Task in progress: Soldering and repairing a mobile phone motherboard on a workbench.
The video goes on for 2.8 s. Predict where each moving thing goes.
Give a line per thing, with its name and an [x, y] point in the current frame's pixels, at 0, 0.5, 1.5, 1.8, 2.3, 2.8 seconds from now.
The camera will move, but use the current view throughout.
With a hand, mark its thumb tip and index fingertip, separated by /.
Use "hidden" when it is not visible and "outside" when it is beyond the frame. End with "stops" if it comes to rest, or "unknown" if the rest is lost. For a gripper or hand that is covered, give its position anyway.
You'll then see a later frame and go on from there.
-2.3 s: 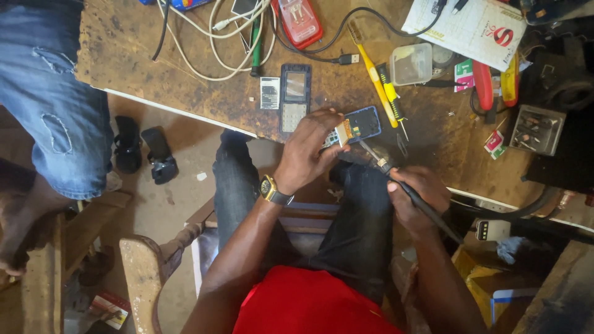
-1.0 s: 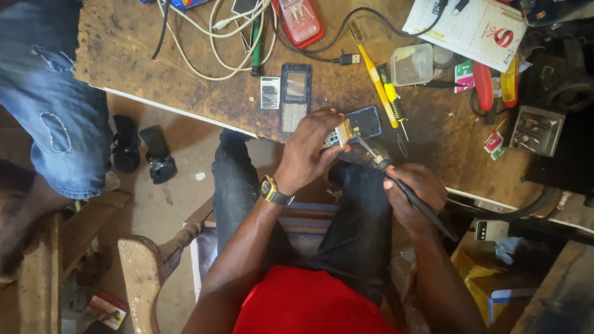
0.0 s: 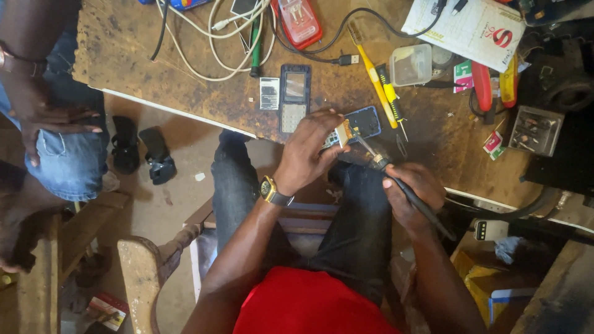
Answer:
black-handled soldering iron: [401, 185] [401, 184] [402, 184] [406, 184] [419, 183] [446, 186]
opened blue phone with flip-up screen: [348, 131] [349, 130] [349, 130] [348, 130] [353, 132] [365, 128]
left hand: [349, 146]/[344, 117] [350, 146]/[344, 117] [349, 148]/[345, 118] [350, 147]/[344, 116] [353, 148]/[349, 118] [371, 143]/[366, 118]
right hand: [383, 177]/[388, 170] [385, 177]/[388, 168] [386, 177]/[389, 168] [389, 178]/[394, 170] [410, 182]/[416, 172] [441, 185]/[447, 174]

